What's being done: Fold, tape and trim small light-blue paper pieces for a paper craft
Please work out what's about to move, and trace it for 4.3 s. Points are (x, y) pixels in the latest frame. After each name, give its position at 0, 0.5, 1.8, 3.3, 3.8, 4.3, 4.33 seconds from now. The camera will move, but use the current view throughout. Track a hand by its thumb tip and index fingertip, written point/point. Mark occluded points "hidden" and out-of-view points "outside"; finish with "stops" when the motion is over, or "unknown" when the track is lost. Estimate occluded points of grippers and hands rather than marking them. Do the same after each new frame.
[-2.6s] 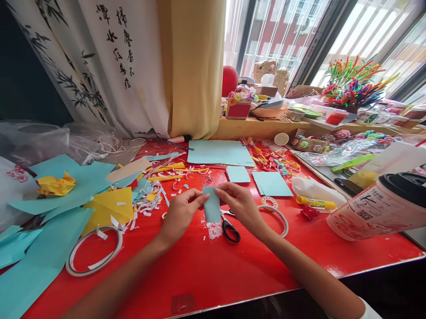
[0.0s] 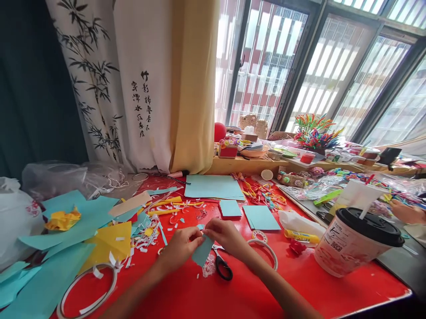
small light-blue folded paper: (202, 249) (220, 217) (204, 231) (207, 244) (206, 247) stops
left hand: (205, 236)/(203, 245) (207, 232)/(202, 248) (198, 223)/(198, 214) (205, 230)/(206, 229) (204, 232)/(206, 232) (206, 236)/(205, 239) (206, 236)/(205, 240)
right hand: (205, 231)/(207, 235) (229, 205)/(231, 213) (210, 221)/(207, 222) (208, 226)/(207, 232) (207, 226)/(208, 234) (206, 229)/(206, 235) (206, 229)/(206, 236)

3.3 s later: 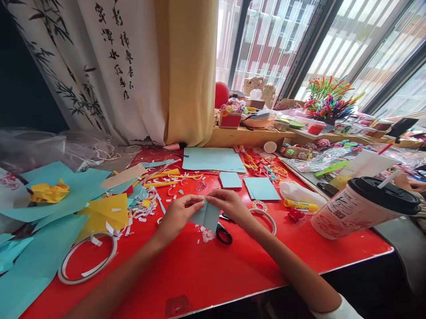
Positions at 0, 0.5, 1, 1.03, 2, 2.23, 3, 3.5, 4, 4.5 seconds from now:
left hand: (205, 201)/(206, 200) (204, 203)/(205, 203) (206, 207)/(205, 210) (206, 207)/(205, 211) (204, 207)/(202, 213) (202, 203)/(199, 210) (203, 202)/(204, 204) (201, 201)/(202, 204) (202, 202)/(204, 206) (203, 203)/(203, 208)
right hand: (208, 197)/(207, 204) (207, 197)/(208, 205) (206, 200)/(206, 206) (206, 200)/(206, 207) (206, 200)/(207, 205) (213, 188)/(206, 200) (204, 205)/(198, 205) (213, 189)/(200, 203) (205, 206)/(201, 209) (204, 209)/(199, 207)

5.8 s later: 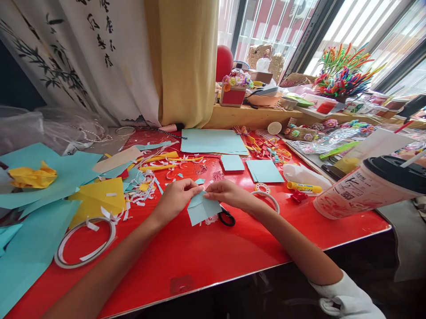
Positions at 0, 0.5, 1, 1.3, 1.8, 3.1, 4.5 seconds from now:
small light-blue folded paper: (202, 208) (203, 202) (210, 197) (211, 195) (212, 195) (215, 193) (213, 187)
left hand: (203, 186)/(198, 195) (200, 186)/(197, 192) (204, 187)/(204, 189) (203, 186)/(204, 183) (202, 187)/(205, 184) (206, 190)/(204, 196) (204, 188)/(203, 196)
right hand: (205, 196)/(209, 202) (208, 190)/(210, 195) (210, 184)/(209, 185) (209, 184)/(206, 184) (210, 186)/(206, 188) (209, 183)/(209, 179) (211, 188)/(208, 174)

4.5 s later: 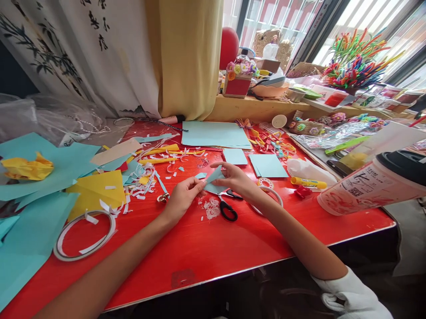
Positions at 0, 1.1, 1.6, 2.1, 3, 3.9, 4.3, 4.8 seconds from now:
small light-blue folded paper: (215, 181) (215, 180) (217, 182) (210, 190) (209, 195) (204, 177) (203, 185) (202, 187)
left hand: (206, 182)/(205, 190) (208, 184)/(207, 187) (210, 187)/(208, 190) (209, 187)/(205, 190) (206, 183)/(205, 181) (206, 180)/(201, 167) (207, 181)/(209, 173) (207, 180)/(209, 177)
right hand: (214, 182)/(210, 167) (213, 181)/(210, 169) (212, 180)/(210, 169) (210, 182)/(215, 184) (210, 183)/(210, 183) (211, 177)/(213, 178) (212, 180)/(209, 175) (211, 180)/(209, 180)

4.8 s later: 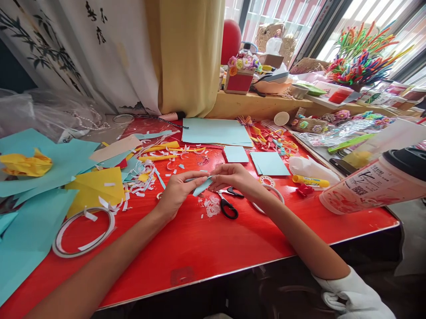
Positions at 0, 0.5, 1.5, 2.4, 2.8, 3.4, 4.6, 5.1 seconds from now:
small light-blue folded paper: (202, 184) (203, 186) (205, 188) (204, 189) (207, 195) stops
left hand: (207, 177)/(209, 174) (209, 179)/(210, 177) (208, 180)/(209, 171) (207, 182)/(210, 175) (213, 188)/(212, 184) (214, 190)/(212, 194) (206, 179)/(205, 183) (208, 181)/(204, 186)
right hand: (211, 178)/(209, 177) (210, 177)/(210, 182) (213, 175)/(211, 178) (213, 174)/(210, 181) (213, 177)/(211, 183) (210, 177)/(211, 183) (207, 186)/(210, 195) (206, 195)/(217, 198)

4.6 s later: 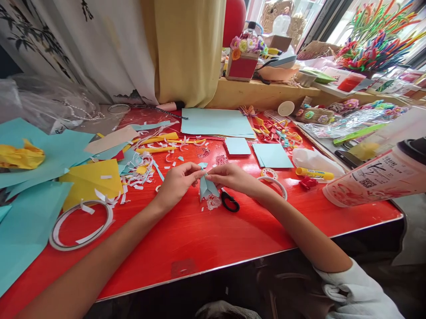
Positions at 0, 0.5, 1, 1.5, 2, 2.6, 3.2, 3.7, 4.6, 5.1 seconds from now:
left hand: (206, 171)/(205, 175) (208, 173)/(204, 179) (209, 174)/(205, 181) (209, 175)/(203, 185) (210, 178)/(204, 187) (209, 182)/(204, 189) (210, 183)/(203, 186) (207, 176)/(202, 180) (206, 173)/(200, 183) (199, 168)/(195, 177)
right hand: (207, 178)/(210, 187) (206, 188)/(218, 191) (211, 187)/(211, 187) (210, 182)/(211, 184) (210, 176)/(211, 181) (210, 179)/(217, 185) (209, 185)/(217, 188) (207, 188)/(219, 191) (210, 199)/(211, 198) (208, 187)/(209, 192)

